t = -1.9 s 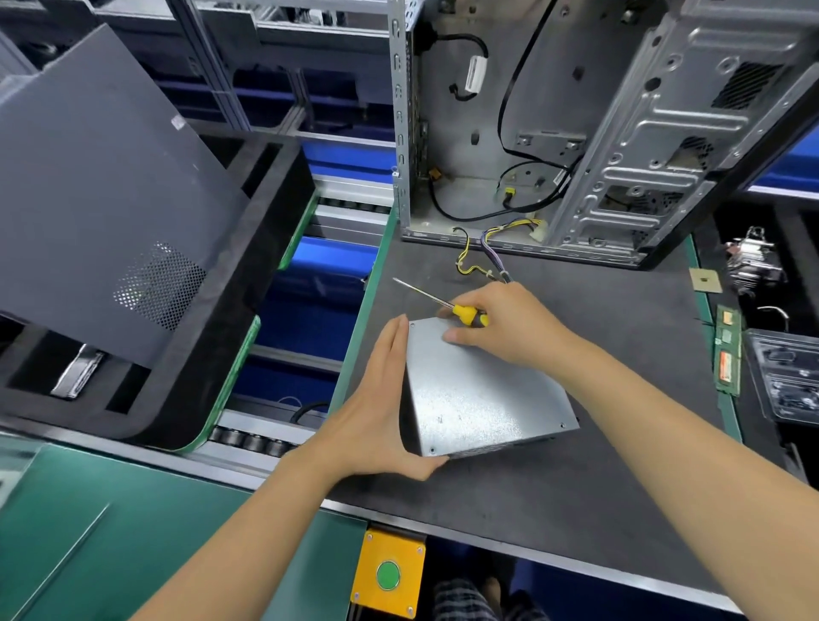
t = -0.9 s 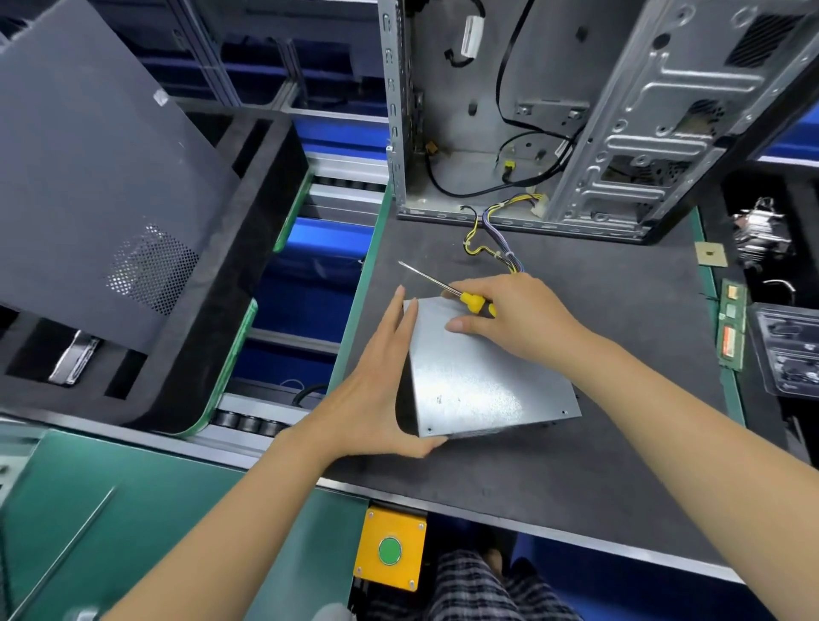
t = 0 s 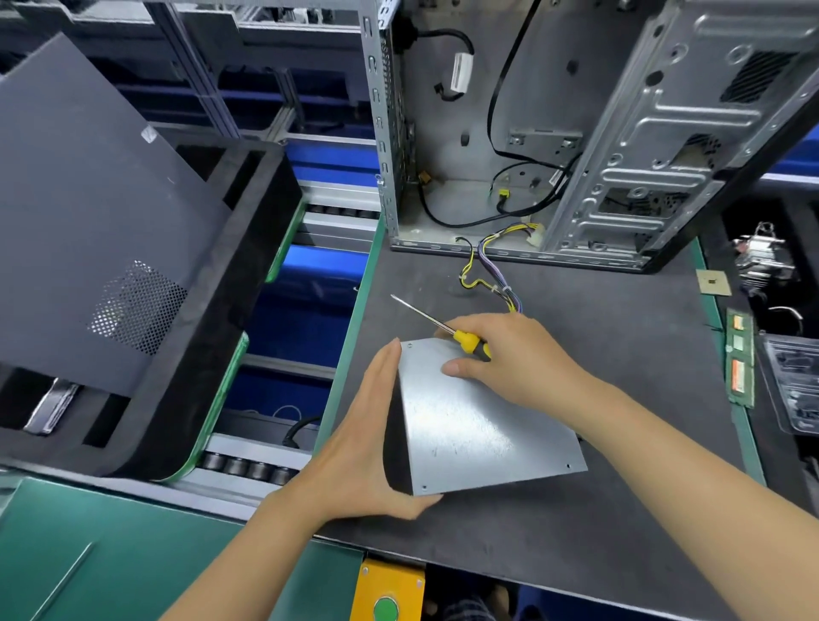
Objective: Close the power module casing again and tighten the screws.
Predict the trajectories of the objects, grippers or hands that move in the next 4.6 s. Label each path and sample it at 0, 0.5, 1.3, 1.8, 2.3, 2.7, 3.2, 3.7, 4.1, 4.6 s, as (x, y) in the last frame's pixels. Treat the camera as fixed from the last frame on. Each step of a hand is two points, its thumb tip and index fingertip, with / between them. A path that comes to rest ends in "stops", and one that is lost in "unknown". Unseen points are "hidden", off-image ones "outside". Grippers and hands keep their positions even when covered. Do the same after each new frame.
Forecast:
yellow-handled screwdriver: (463, 338) (463, 344) (645, 394) (560, 338) (471, 360) (537, 334) (524, 320) (528, 314) (525, 308) (498, 286)
small casing screw: hidden hidden hidden hidden hidden (430, 309) (412, 309) (421, 310) (425, 313) (418, 315)
left hand: (446, 487)/(398, 341) (446, 496)/(402, 340) (438, 435)/(413, 318) (503, 342)/(515, 376) (449, 335)/(462, 348) (416, 321)/(431, 312) (405, 313)/(416, 304) (412, 309)/(425, 305) (417, 315)/(426, 306) (409, 348)/(405, 313)
right hand: (441, 361)/(450, 341) (438, 360)/(441, 340) (617, 412)/(632, 417) (515, 346)/(529, 358) (469, 354)/(459, 302) (522, 339)/(529, 338) (513, 324)/(515, 323) (512, 326)/(510, 313) (523, 325)/(518, 307) (495, 295)/(482, 280)

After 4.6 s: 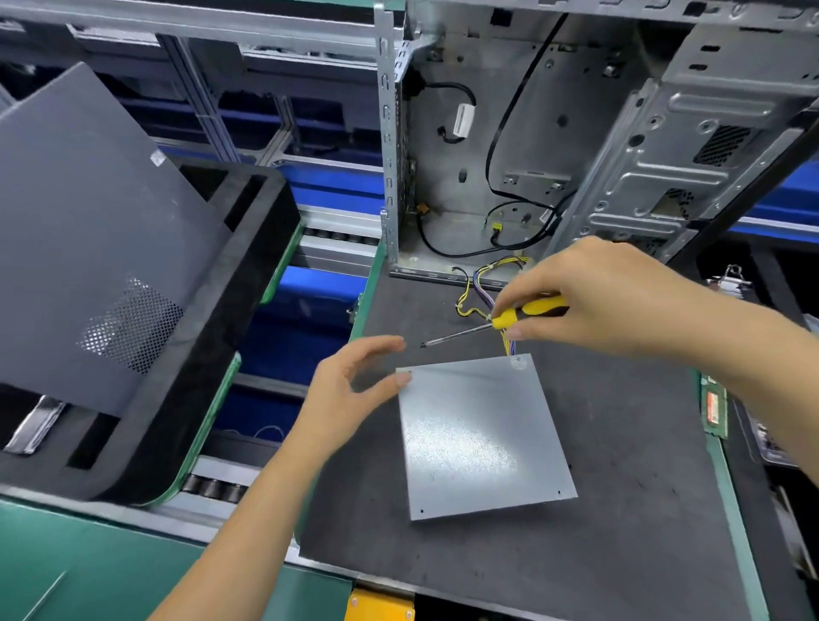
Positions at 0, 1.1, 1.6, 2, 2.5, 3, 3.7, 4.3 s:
yellow-handled screwdriver: (500, 321) (453, 330) (444, 330) (428, 331) (432, 337) (431, 343) (413, 332) (404, 305)
small casing screw: (424, 346) (419, 368) (419, 366) (418, 367) (414, 369) (414, 369) (408, 372) (408, 372)
left hand: (411, 376)/(406, 341) (410, 372)/(416, 361) (407, 375)/(416, 366) (406, 373)/(417, 364) (400, 370)/(416, 363) (408, 374)/(417, 365) (429, 353)/(434, 321) (424, 321)/(419, 284)
right hand: (497, 330)/(484, 315) (449, 331)/(440, 322) (420, 329)/(433, 311) (410, 319)/(438, 292) (435, 333)/(431, 300) (433, 321)/(447, 306) (395, 290)/(424, 278) (424, 290)/(401, 276)

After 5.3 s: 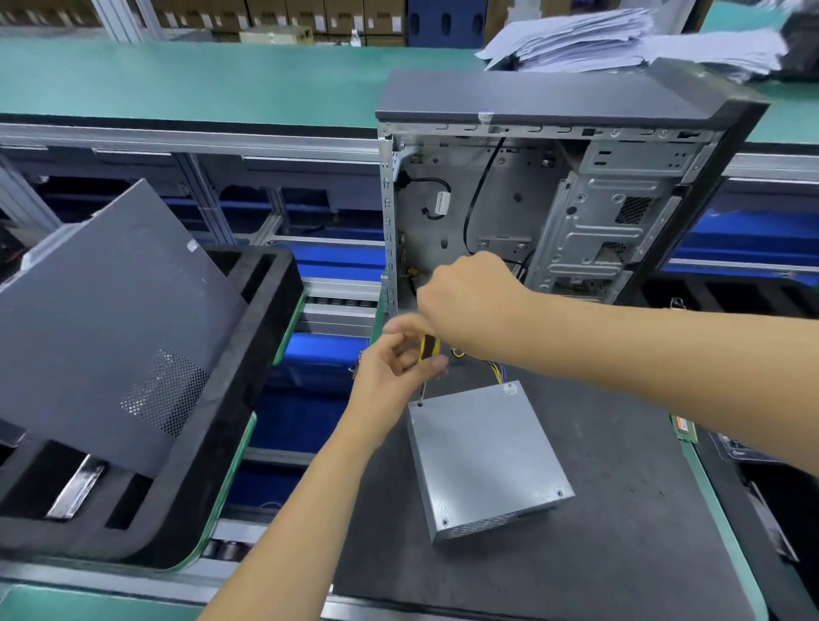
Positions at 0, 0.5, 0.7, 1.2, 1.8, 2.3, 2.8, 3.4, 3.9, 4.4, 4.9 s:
yellow-handled screwdriver: (427, 351) (421, 350) (426, 351) (432, 362) (501, 357) (674, 431) (639, 386) (590, 321) (580, 319) (581, 313) (583, 321)
small casing screw: hidden hidden hidden hidden (593, 486) hidden hidden (501, 358) (502, 354) (506, 350) (520, 369)
left hand: (444, 358)/(439, 338) (436, 355)/(440, 354) (436, 352)/(437, 326) (432, 365)/(446, 363) (504, 383)/(495, 351) (557, 467)/(545, 431) (577, 389)/(570, 383) (502, 367)/(491, 362) (503, 365)/(495, 362) (504, 360)/(498, 356) (524, 372)/(519, 370)
right hand: (408, 312)/(452, 308) (424, 332)/(411, 320) (436, 327)/(422, 310) (442, 353)/(439, 338) (485, 313)/(535, 311) (657, 400)/(678, 391) (636, 370)/(645, 377) (596, 302)/(601, 322) (585, 301)/(583, 318) (586, 293)/(583, 311) (574, 303)/(585, 311)

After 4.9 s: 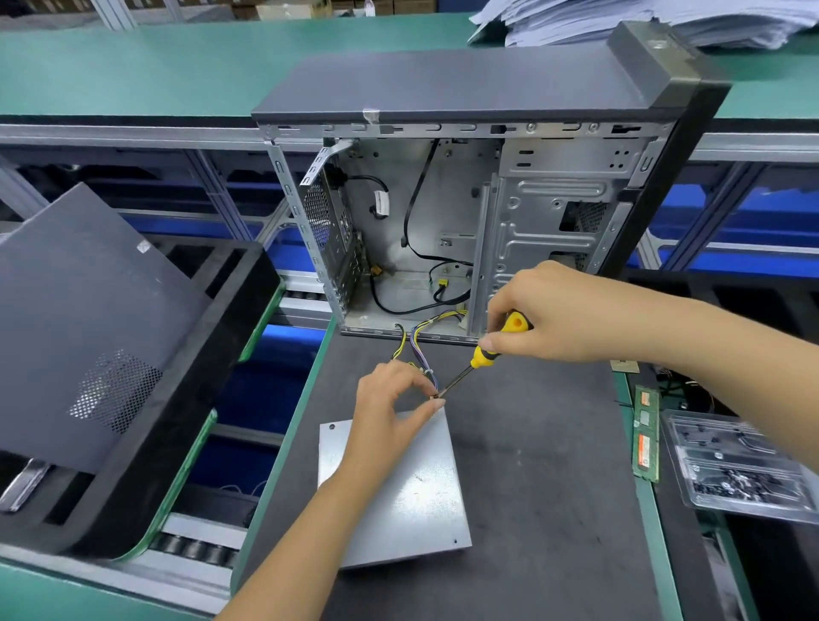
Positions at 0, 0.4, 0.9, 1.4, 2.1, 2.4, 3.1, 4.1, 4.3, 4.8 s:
yellow-handled screwdriver: (482, 357) (472, 374) (463, 374) (451, 376) (442, 382) (442, 381) (433, 379) stops
left hand: (442, 400)/(433, 398) (442, 408)/(441, 405) (442, 405)/(435, 405) (441, 405)/(433, 407) (438, 412)/(433, 414) (440, 410)/(433, 412) (427, 416)/(431, 407) (436, 412)/(434, 408) (431, 413)/(432, 411) (421, 412)/(436, 408)
right hand: (470, 337)/(490, 344) (455, 355)/(478, 358) (446, 353)/(463, 350) (434, 360)/(461, 357) (424, 363)/(455, 353) (423, 363)/(454, 355) (430, 359)/(433, 350) (410, 353)/(450, 339) (427, 360)/(413, 341) (420, 360)/(421, 340)

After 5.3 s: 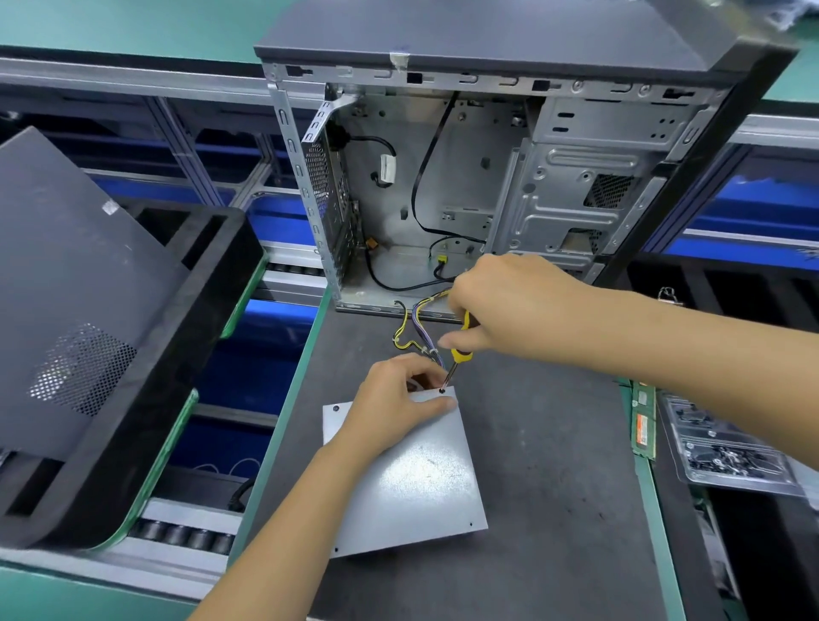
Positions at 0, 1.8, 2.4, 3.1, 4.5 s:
right hand: (435, 336)/(479, 316) (458, 312)/(459, 321) (461, 322)/(469, 320) (460, 324)/(472, 341) (466, 342)/(451, 333)

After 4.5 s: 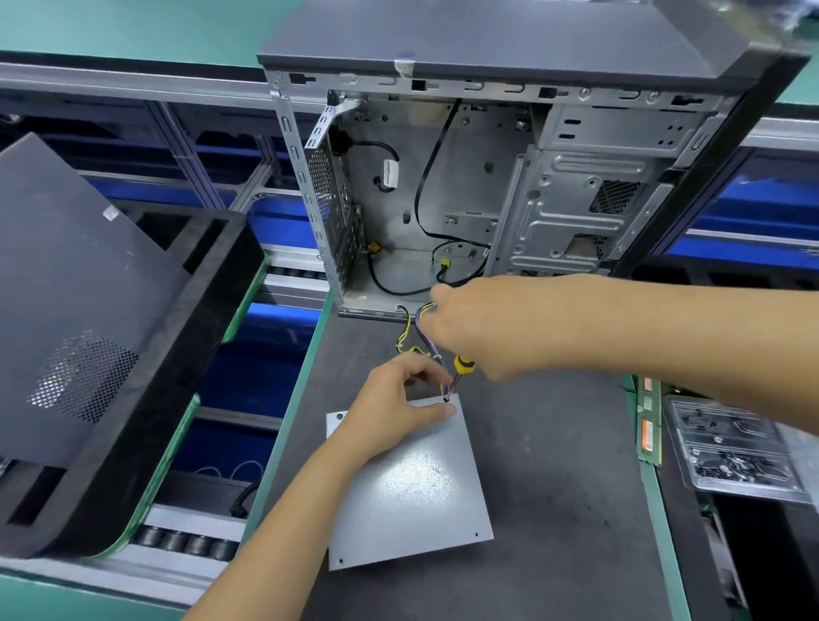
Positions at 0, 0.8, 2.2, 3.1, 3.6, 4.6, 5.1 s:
yellow-handled screwdriver: (463, 365) (453, 361) (454, 356) (457, 368) (486, 357) (795, 464) (774, 459)
small casing screw: (447, 401) (447, 402) (439, 400) (451, 403) (464, 406) hidden hidden
left hand: (457, 406)/(455, 379) (455, 366)/(469, 354) (457, 342)/(473, 340) (462, 355)/(463, 351) (478, 354)/(495, 371) (714, 449)/(724, 451) (729, 473)/(727, 469)
right hand: (471, 351)/(456, 342) (467, 326)/(448, 321) (437, 310)/(491, 306) (439, 313)/(476, 319) (498, 310)/(520, 313) (780, 464)/(791, 470) (757, 465)/(759, 465)

